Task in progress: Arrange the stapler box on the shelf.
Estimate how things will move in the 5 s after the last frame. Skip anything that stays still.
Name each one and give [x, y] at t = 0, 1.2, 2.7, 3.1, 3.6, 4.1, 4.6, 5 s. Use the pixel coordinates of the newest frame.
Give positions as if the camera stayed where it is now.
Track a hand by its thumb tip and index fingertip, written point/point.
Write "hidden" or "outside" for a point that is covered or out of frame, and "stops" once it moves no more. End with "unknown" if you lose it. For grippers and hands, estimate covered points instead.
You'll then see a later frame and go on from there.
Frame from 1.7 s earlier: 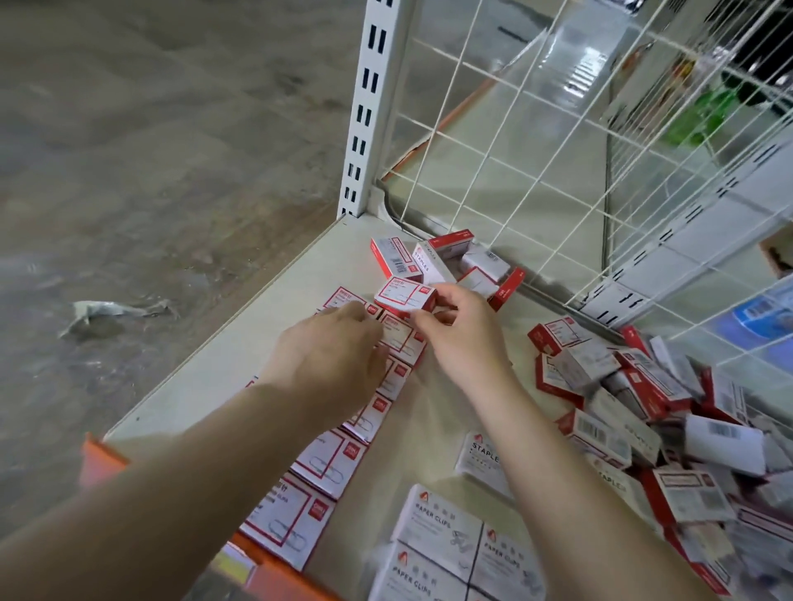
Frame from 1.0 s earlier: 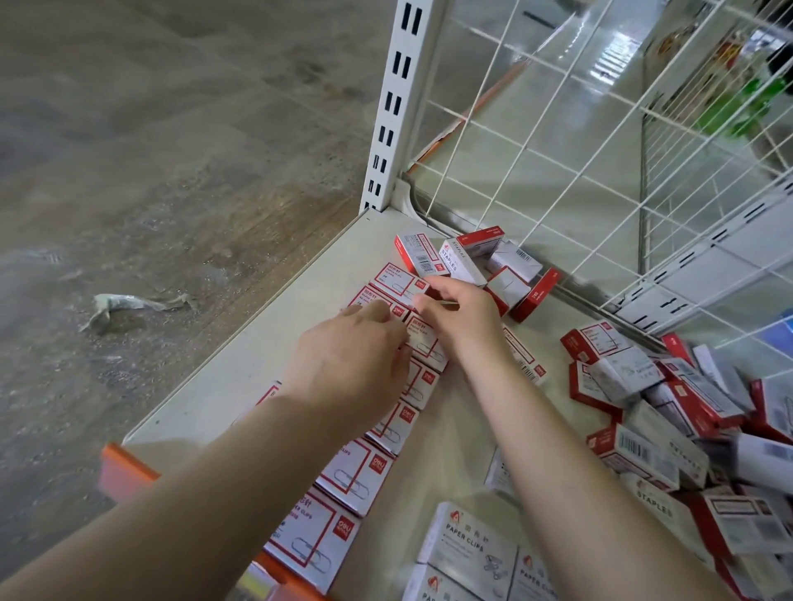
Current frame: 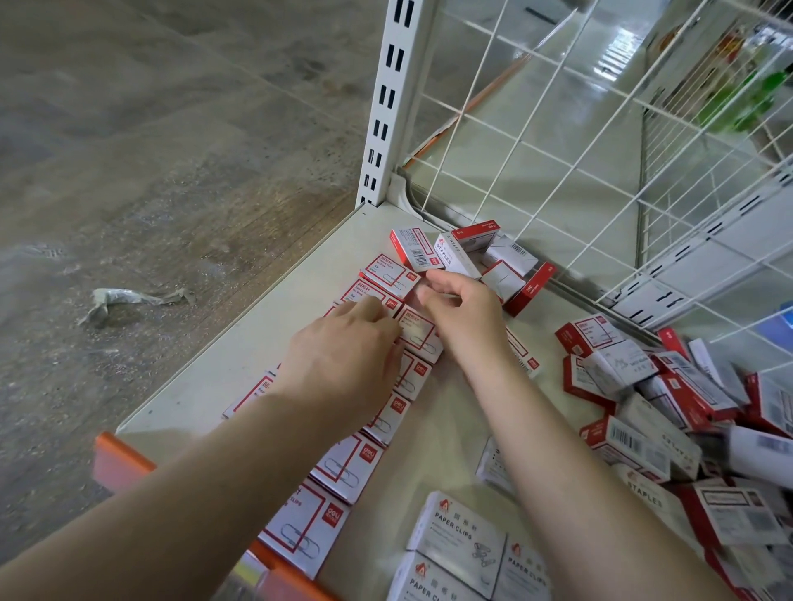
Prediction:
red and white staple box: [522, 354] [525, 364] [592, 556] [619, 544] [641, 561] outside outside outside
left hand: [409, 328]/[409, 314] [481, 441]/[493, 407] [507, 441]/[498, 456] [524, 489]/[519, 450] [537, 502]/[537, 464] [648, 598]/[652, 535] outside outside
right hand: [423, 284]/[421, 266] [530, 380]/[527, 356] [570, 559]/[592, 490] [594, 545]/[628, 499] [608, 544]/[641, 505] outside/[775, 591] outside outside/[662, 566]

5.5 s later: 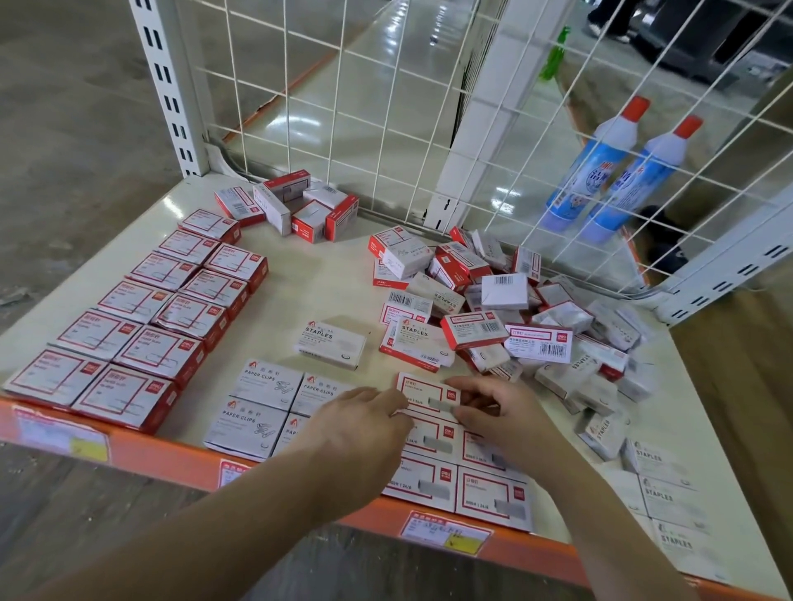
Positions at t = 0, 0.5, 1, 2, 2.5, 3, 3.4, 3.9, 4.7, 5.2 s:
red and white staple box: [475, 328] [475, 328] [475, 329] [453, 368] [440, 372] [444, 365] [418, 381] [431, 373] [476, 374] [501, 410]
left hand: [421, 427]/[431, 400] [426, 413]/[439, 374] [432, 393]/[440, 375] [427, 357]/[422, 336] [406, 360]/[412, 355] [402, 355]/[421, 339] [383, 336]/[382, 367] [400, 369]/[406, 360] [424, 391]/[432, 356] [467, 432]/[476, 404]
right hand: [448, 402]/[437, 374] [481, 371]/[472, 353] [480, 342]/[473, 309] [454, 388]/[460, 345] [443, 394]/[459, 345] [464, 375]/[455, 361] [438, 399]/[446, 351] [446, 391]/[446, 353] [487, 386]/[487, 353] [516, 424]/[508, 397]

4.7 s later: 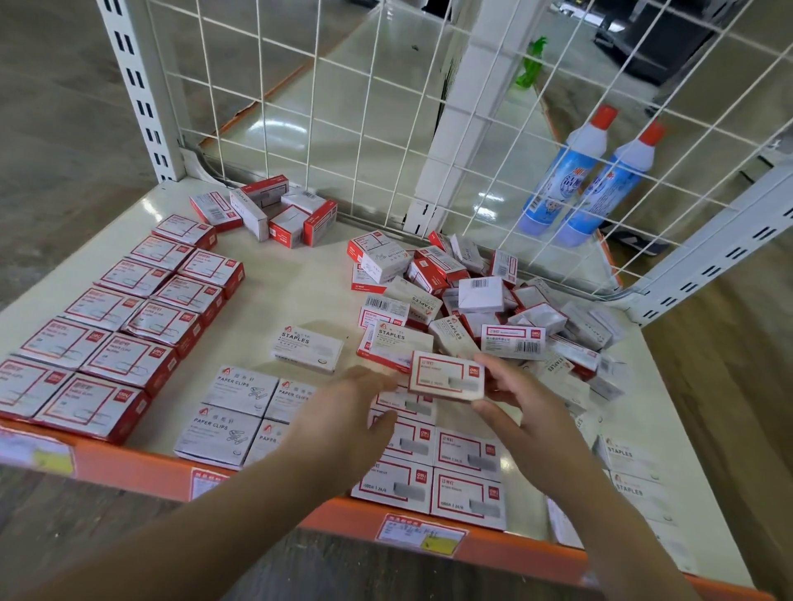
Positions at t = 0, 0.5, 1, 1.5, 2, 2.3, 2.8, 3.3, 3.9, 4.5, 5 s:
red and white staple box: [447, 375] [471, 410] [465, 411] [464, 415] stops
red and white staple box: [513, 341] [513, 341] [513, 341] [513, 341] [515, 342] [513, 342] [519, 348] [462, 381] [428, 394] [436, 370] [431, 371]
left hand: [398, 394]/[407, 359] [442, 433]/[451, 406] [449, 425]/[464, 393] [450, 426]/[466, 397] [457, 415]/[468, 386] [443, 404]/[453, 380] [438, 382]/[448, 341] [437, 375]/[449, 345] [403, 365]/[409, 385] [406, 377]/[409, 386] [400, 372]/[404, 384]
right hand: [459, 387]/[459, 355] [490, 424]/[481, 397] [483, 419]/[477, 397] [487, 418]/[473, 393] [531, 358]/[537, 316] [526, 353]/[531, 317] [526, 364]/[538, 332] [480, 396]/[477, 367] [446, 411]/[448, 363] [449, 395]/[462, 363] [442, 396]/[459, 365]

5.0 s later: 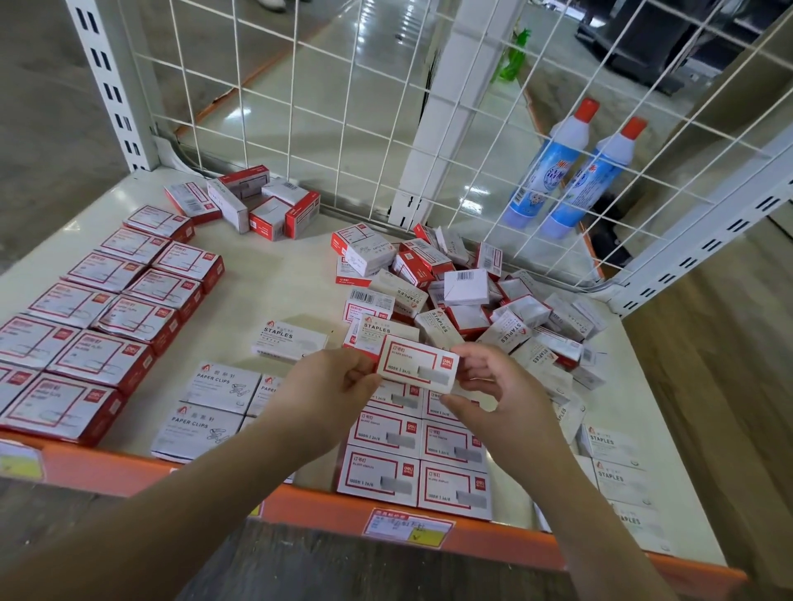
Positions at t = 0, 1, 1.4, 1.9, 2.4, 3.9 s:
red and white staple box: [418, 364] [403, 374] [398, 362] [394, 348] [398, 361] [377, 357]
left hand: [386, 367]/[390, 378] [368, 375]/[373, 364] [359, 378]/[365, 373] [367, 356]/[378, 334] [378, 375]/[389, 350] [396, 378]/[408, 347]
right hand: [428, 389]/[445, 358] [417, 385]/[412, 366] [409, 370]/[411, 348] [408, 357]/[406, 331] [421, 360]/[409, 347] [446, 361]/[434, 342]

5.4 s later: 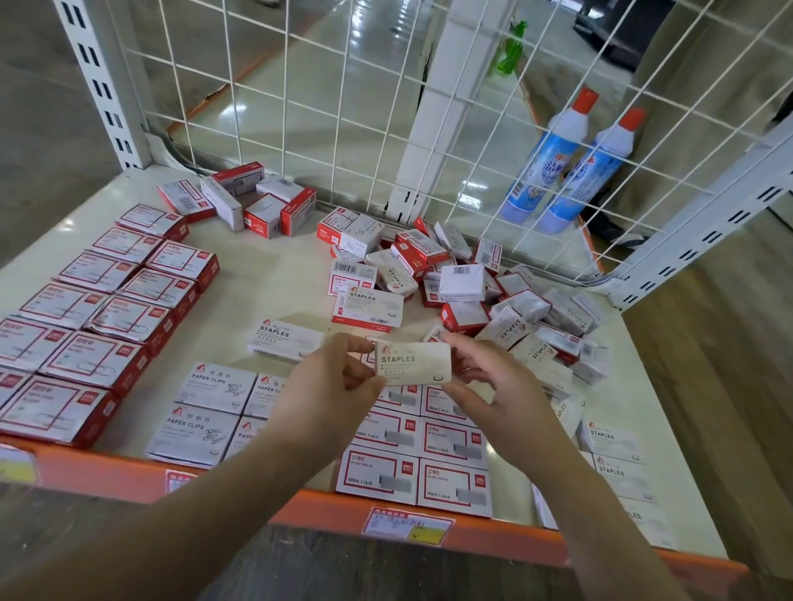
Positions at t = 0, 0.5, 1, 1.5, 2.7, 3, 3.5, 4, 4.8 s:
white staples box: [414, 363] [424, 370] [542, 422] [589, 454] [579, 425] [575, 427] stops
left hand: [383, 373]/[377, 344] [392, 378]/[386, 342] [489, 414]/[495, 379] [545, 440]/[555, 411] [552, 444]/[559, 399] [558, 451]/[564, 412] [564, 462]/[564, 418] [540, 437]/[550, 399] [421, 383]/[430, 339]
right hand: [438, 379]/[430, 328] [447, 385]/[437, 338] [551, 443]/[540, 401] [597, 467]/[579, 443] [583, 427]/[564, 399] [579, 430]/[566, 395] [583, 429]/[569, 409] [584, 418]/[574, 396] [459, 358]/[455, 341]

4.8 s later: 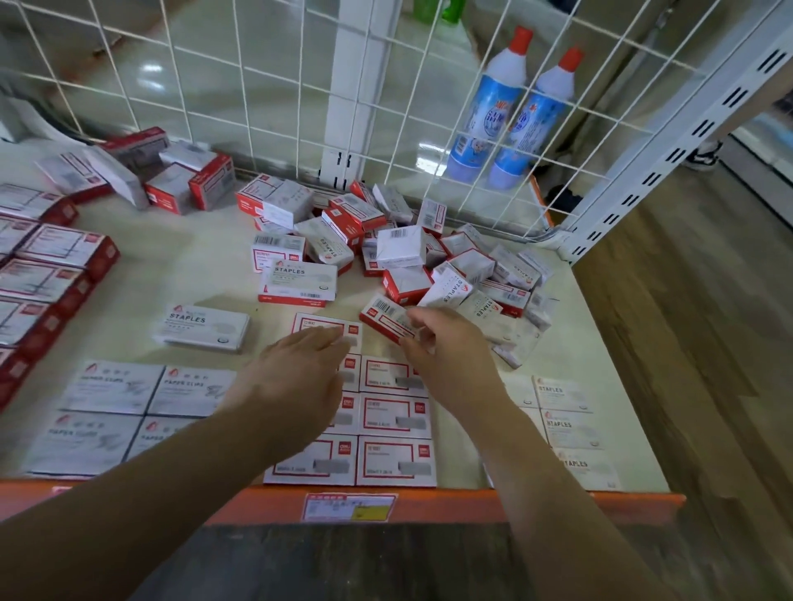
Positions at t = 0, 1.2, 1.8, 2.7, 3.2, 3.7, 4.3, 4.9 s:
red and white staple box: [389, 318] [376, 340] [350, 351] [357, 333] [338, 354] [345, 343] [344, 307] [350, 327]
left hand: [356, 358]/[365, 310] [339, 332]/[352, 276] [334, 340]/[342, 303] [314, 320]/[314, 320] [317, 333]/[316, 351] [331, 348]/[324, 329] [316, 329]/[327, 312] [318, 345]/[316, 340]
right hand: [400, 327]/[396, 310] [386, 362]/[383, 319] [373, 382]/[359, 325] [370, 358]/[370, 316] [370, 363]/[363, 314] [353, 321]/[348, 312] [378, 318]/[368, 274] [381, 340]/[374, 287]

